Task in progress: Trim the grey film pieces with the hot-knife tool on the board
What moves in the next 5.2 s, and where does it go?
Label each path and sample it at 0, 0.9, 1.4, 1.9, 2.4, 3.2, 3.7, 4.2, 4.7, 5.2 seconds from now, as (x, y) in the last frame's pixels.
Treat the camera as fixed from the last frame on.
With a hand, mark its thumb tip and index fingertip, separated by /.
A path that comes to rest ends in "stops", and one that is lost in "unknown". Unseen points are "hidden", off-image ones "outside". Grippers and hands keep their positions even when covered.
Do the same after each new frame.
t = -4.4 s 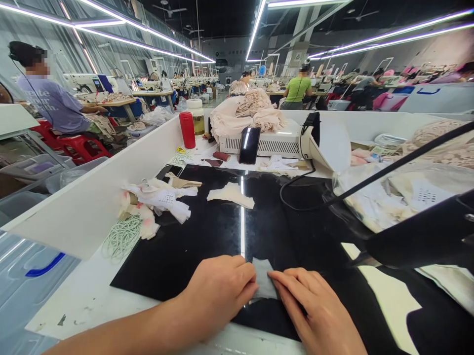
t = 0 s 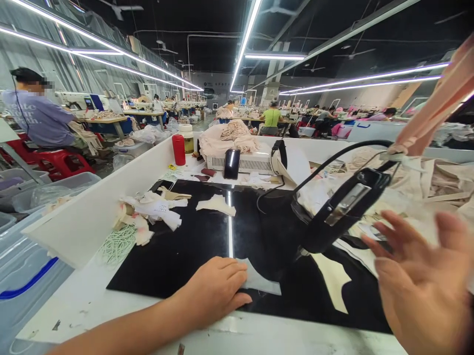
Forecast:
black hot-knife tool: (347, 209) (307, 210) (305, 208) (299, 208) (300, 207) (293, 206) (286, 207) (337, 226) (354, 228) (361, 234)
left hand: (253, 301)/(246, 281) (253, 296)/(248, 278) (257, 303)/(247, 284) (258, 305)/(247, 285) (258, 306)/(246, 286) (259, 309)/(247, 285) (259, 308)/(248, 284) (258, 310)/(251, 286) (256, 311)/(252, 286) (257, 306)/(254, 283)

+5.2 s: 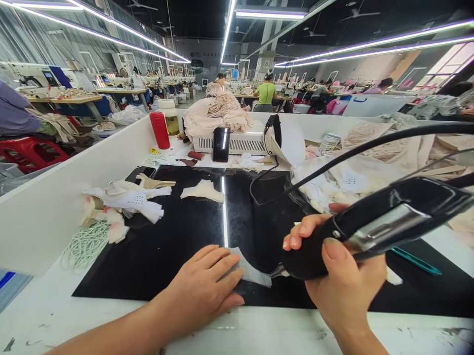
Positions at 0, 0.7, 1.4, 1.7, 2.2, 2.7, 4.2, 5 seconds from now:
black hot-knife tool: (374, 227) (374, 228) (378, 226) (376, 230) (372, 234) (380, 231) (279, 219) (282, 223)
translucent grey film piece: (243, 268) (238, 265) (237, 265) (239, 267) (236, 263) (238, 262) (218, 281) (226, 271)
left hand: (245, 298)/(242, 273) (272, 316)/(265, 279) (269, 317)/(265, 280) (271, 320)/(267, 280) (265, 313)/(263, 274) (251, 304)/(254, 274) (199, 279)/(207, 275) (197, 275)/(208, 272)
right hand: (322, 235)/(332, 212) (318, 234)/(328, 213) (325, 232)/(336, 211) (318, 233)/(330, 214) (318, 237)/(327, 216) (323, 235)/(332, 212) (233, 235)/(246, 211) (247, 229)/(266, 206)

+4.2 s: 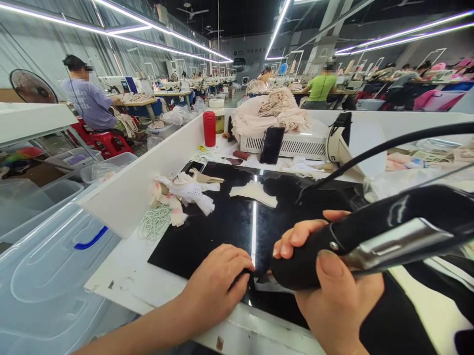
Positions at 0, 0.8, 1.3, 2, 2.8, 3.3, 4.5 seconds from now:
black hot-knife tool: (381, 239) (386, 244) (401, 239) (397, 242) (395, 252) (443, 241) (423, 221)
translucent grey film piece: (265, 283) (275, 275) (278, 285) (274, 288) (266, 281) (271, 267) (272, 271)
left hand: (245, 275)/(254, 273) (243, 270)/(253, 270) (256, 302)/(274, 270) (258, 325)/(273, 274) (258, 317)/(279, 266) (249, 286)/(250, 271) (290, 304)/(282, 258)
right hand: (314, 243)/(323, 220) (336, 241)/(351, 220) (329, 233)/(351, 216) (325, 237)/(344, 218) (320, 254)/(329, 222) (369, 239)/(384, 215) (343, 215)/(364, 204)

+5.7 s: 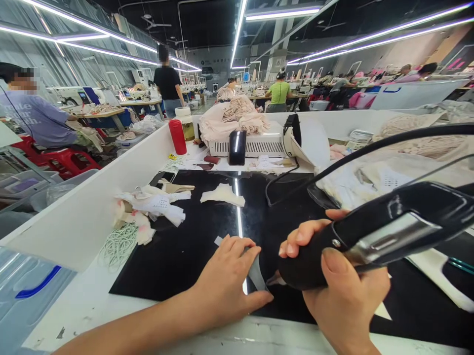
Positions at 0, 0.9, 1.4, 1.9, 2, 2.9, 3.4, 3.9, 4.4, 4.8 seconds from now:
black hot-knife tool: (378, 235) (339, 225) (353, 201) (358, 192) (370, 195) (349, 216) (352, 217) (349, 215) (348, 221) (341, 224)
translucent grey film piece: (254, 271) (247, 257) (251, 256) (256, 254) (261, 257) (257, 267) stops
left hand: (270, 303)/(260, 253) (250, 279)/(250, 245) unknown
right hand: (318, 241)/(326, 218) (292, 233)/(314, 221) (311, 209)/(327, 208) (311, 202)/(329, 201) (315, 203)/(335, 200) (298, 223)/(312, 208) (300, 228)/(315, 208) (298, 223)/(314, 207) (298, 231)/(309, 210) (292, 231)/(304, 211)

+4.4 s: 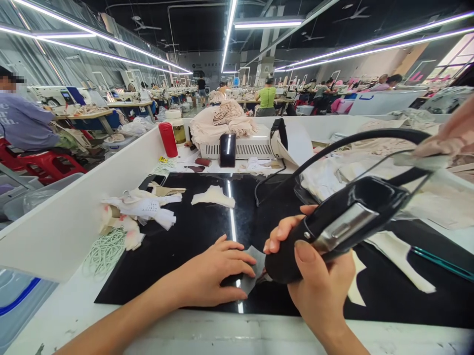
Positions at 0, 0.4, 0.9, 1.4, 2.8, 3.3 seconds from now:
black hot-knife tool: (341, 225) (334, 227) (332, 238) (371, 216) hidden hidden
left hand: (244, 303)/(254, 283) (245, 306)/(255, 283) (245, 311)/(255, 284) (260, 313)/(264, 277) unknown
right hand: (293, 236)/(302, 214) (287, 237)/(297, 215) (286, 249)/(294, 225) (320, 219)/(333, 205) unknown

